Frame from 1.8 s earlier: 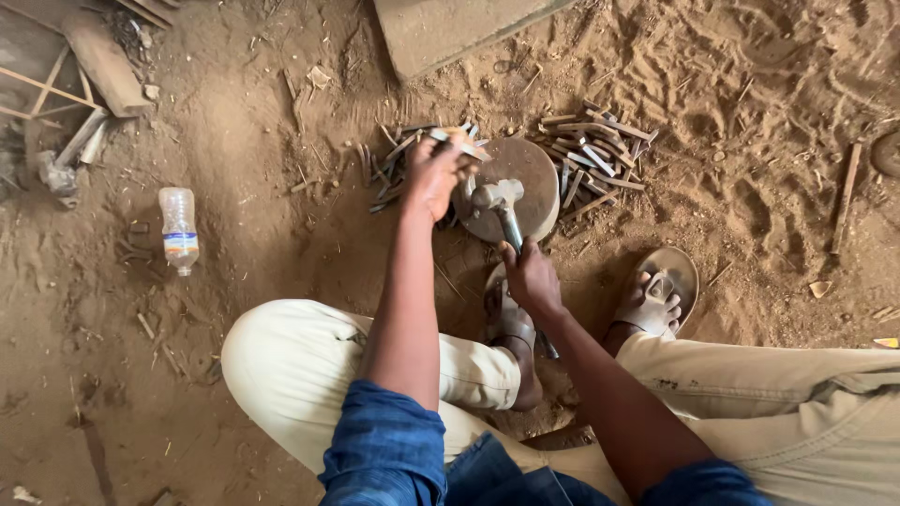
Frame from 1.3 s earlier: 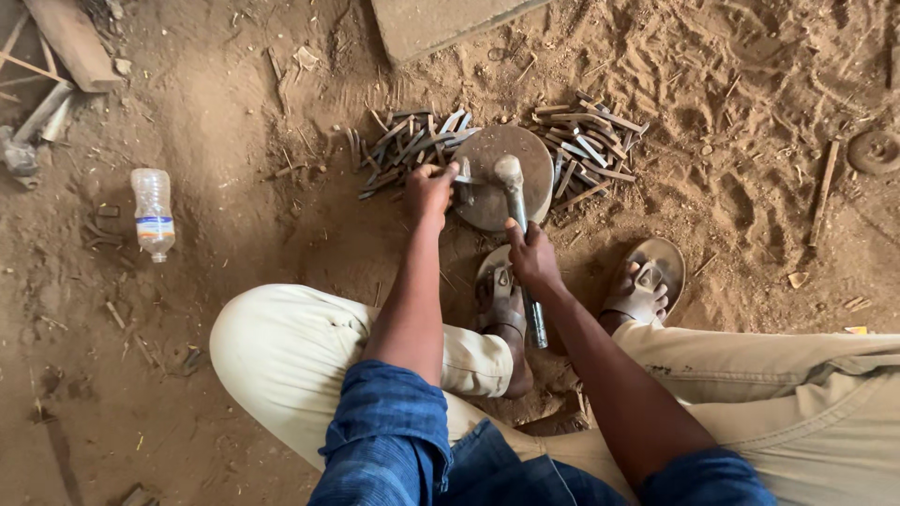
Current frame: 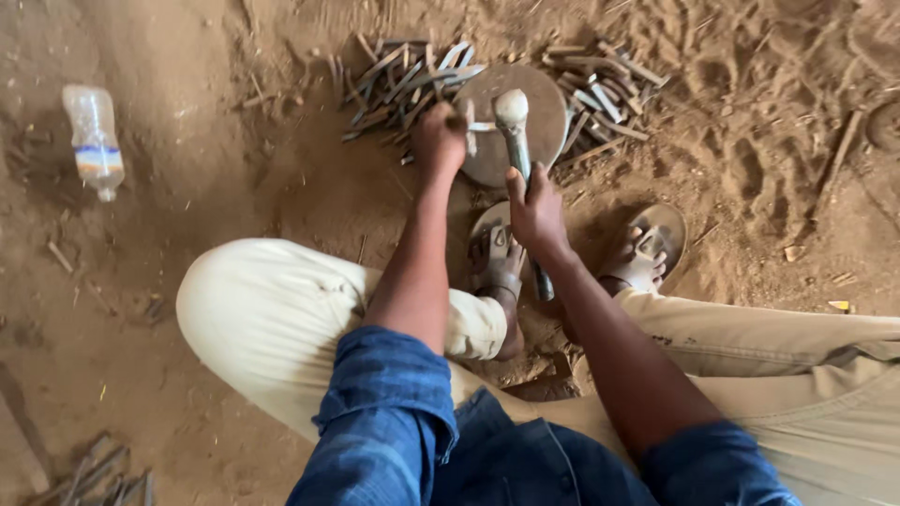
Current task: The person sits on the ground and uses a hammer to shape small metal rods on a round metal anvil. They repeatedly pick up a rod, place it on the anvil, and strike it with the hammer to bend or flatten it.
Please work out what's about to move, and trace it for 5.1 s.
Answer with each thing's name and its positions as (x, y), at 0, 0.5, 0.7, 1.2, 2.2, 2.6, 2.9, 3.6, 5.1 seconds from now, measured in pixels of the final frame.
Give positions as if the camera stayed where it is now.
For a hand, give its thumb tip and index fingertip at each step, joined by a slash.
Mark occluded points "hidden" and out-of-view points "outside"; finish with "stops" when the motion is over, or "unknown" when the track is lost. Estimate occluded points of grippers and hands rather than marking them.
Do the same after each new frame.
metal-handled hammer: (522, 166) (535, 167) (531, 165) (534, 165) (558, 163) (531, 180) (535, 169) (560, 162) (553, 151)
short grey metal rod: (478, 126) (471, 124) (470, 123) (493, 156) (500, 156) (498, 159) (487, 149) (500, 143) (487, 128)
left hand: (467, 111)/(456, 119) (455, 107)/(447, 127) (454, 109)/(449, 133) (481, 156)/(489, 188) (502, 169)/(496, 160) (488, 163)/(492, 161) (476, 163)/(479, 153) (489, 159)/(489, 159) (481, 168)/(483, 167)
right hand: (518, 165)/(528, 169) (527, 168)/(533, 181) (525, 168)/(532, 177) (526, 167)/(527, 178) (556, 162)/(562, 181) (528, 178)/(531, 191) (529, 172)/(530, 192) (548, 167)/(554, 172) (536, 171)/(555, 174)

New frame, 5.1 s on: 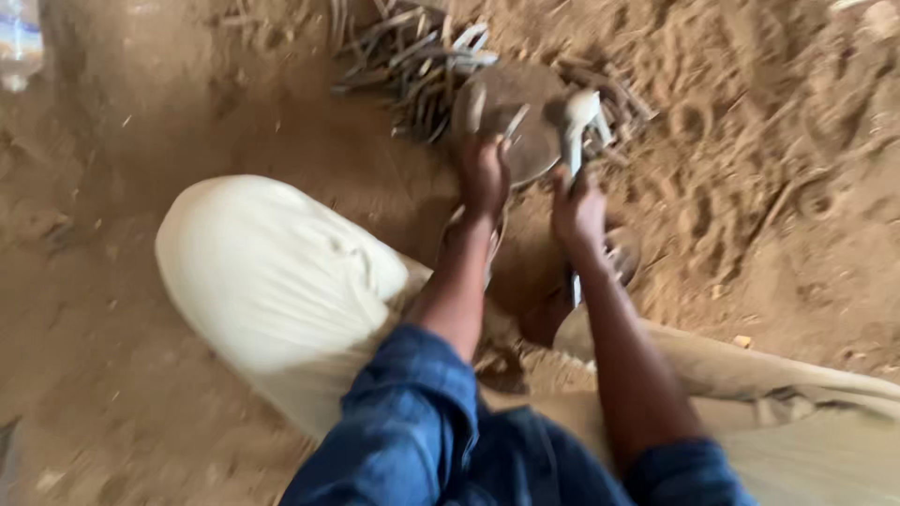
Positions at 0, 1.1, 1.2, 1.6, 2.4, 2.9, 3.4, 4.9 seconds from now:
metal-handled hammer: (572, 162) (564, 180) (565, 179) (567, 175) (550, 155) (551, 172) (564, 151) (558, 177)
short grey metal rod: (513, 124) (503, 108) (505, 108) (507, 105) (500, 119) (500, 133) (504, 125) hidden
left hand: (498, 161)/(500, 161) (488, 100)/(479, 105) (490, 97)/(480, 103) (493, 96)/(485, 108) (489, 102)/(475, 108) (490, 103)/(477, 102) (490, 106)/(483, 109) (433, 62)/(405, 63)
right hand: (554, 177)/(566, 184) (555, 180)/(561, 196) (555, 180)/(561, 195) (556, 178)/(562, 195) (546, 163)/(545, 170) (548, 176)/(550, 185) (561, 157)/(562, 168) (547, 180)/(553, 196)

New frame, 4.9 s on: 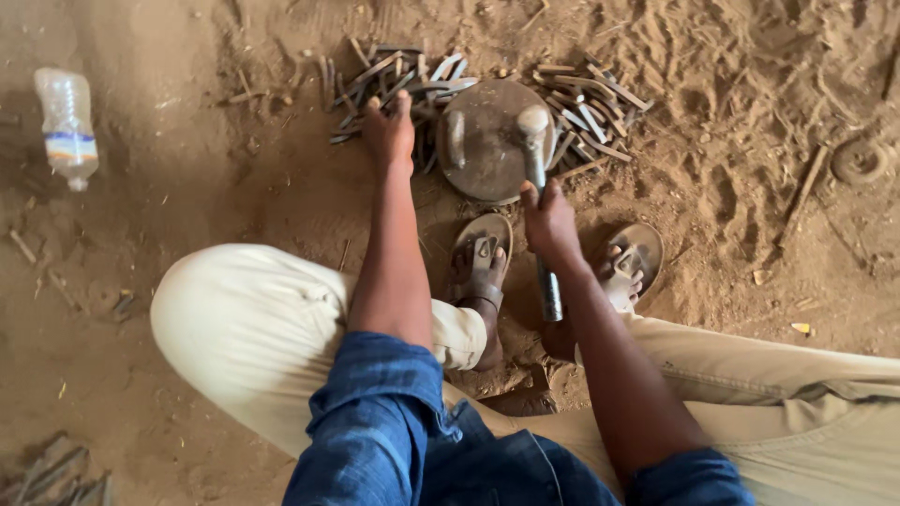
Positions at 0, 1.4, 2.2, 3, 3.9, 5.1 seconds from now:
metal-handled hammer: (537, 180) (700, 211) (547, 161) (530, 160) (543, 153) (538, 171)
short rusty metal rod: hidden (611, 126) (462, 128) (487, 129) (477, 133) (470, 129)
left hand: (401, 89)/(377, 94) (606, 133)/(603, 126) (445, 117)/(447, 117) (463, 115)/(458, 119) (455, 124)/(449, 128) (451, 110)/(445, 129)
right hand: (525, 185)/(537, 199) (690, 200)/(677, 207) (532, 193)/(532, 180) (522, 188)/(539, 166) (531, 176)/(537, 178) (531, 184)/(537, 195)

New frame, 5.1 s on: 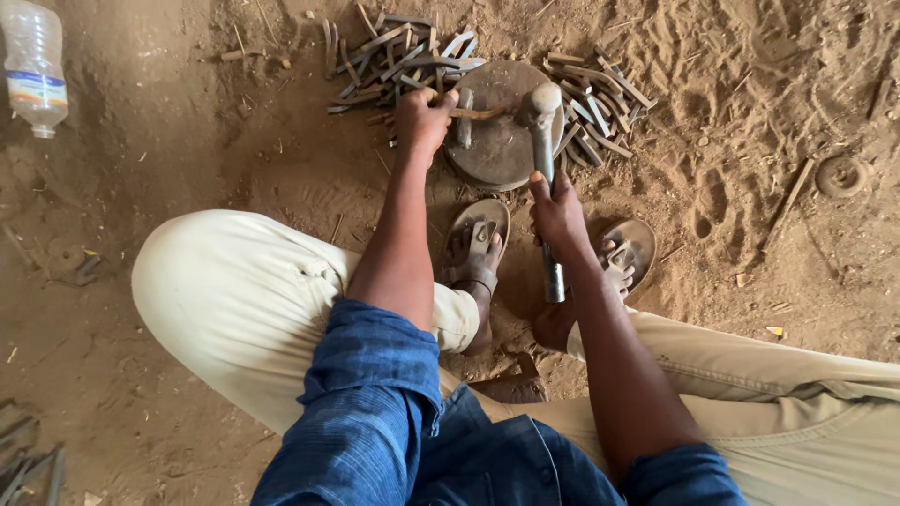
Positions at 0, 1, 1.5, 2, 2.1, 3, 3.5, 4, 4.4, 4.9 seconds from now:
metal-handled hammer: (543, 162) (547, 157) (543, 157) (545, 153) (544, 150) (603, 114) (556, 176) (548, 173) (549, 172) (531, 172)
short rusty metal rod: (475, 114) (473, 106) (492, 154) (490, 143) (501, 145) (505, 144) (496, 155) (489, 158) (487, 156) hidden
left hand: (458, 93)/(450, 112) (446, 83)/(442, 100) (468, 174)/(480, 183) (477, 169)/(489, 181) (487, 173)/(492, 181) (493, 168)/(493, 181) (485, 175)/(493, 185) (475, 180)/(491, 194) (476, 180)/(493, 194) (417, 80)/(395, 86)
right hand: (536, 174)/(540, 186) (538, 173)/(539, 188) (534, 173)/(537, 181) (535, 170)/(540, 181) (534, 170)/(540, 180) (564, 166)/(548, 166) (545, 183)/(550, 202) (541, 186)/(545, 206) (541, 188)/(546, 209) (524, 185)/(527, 203)

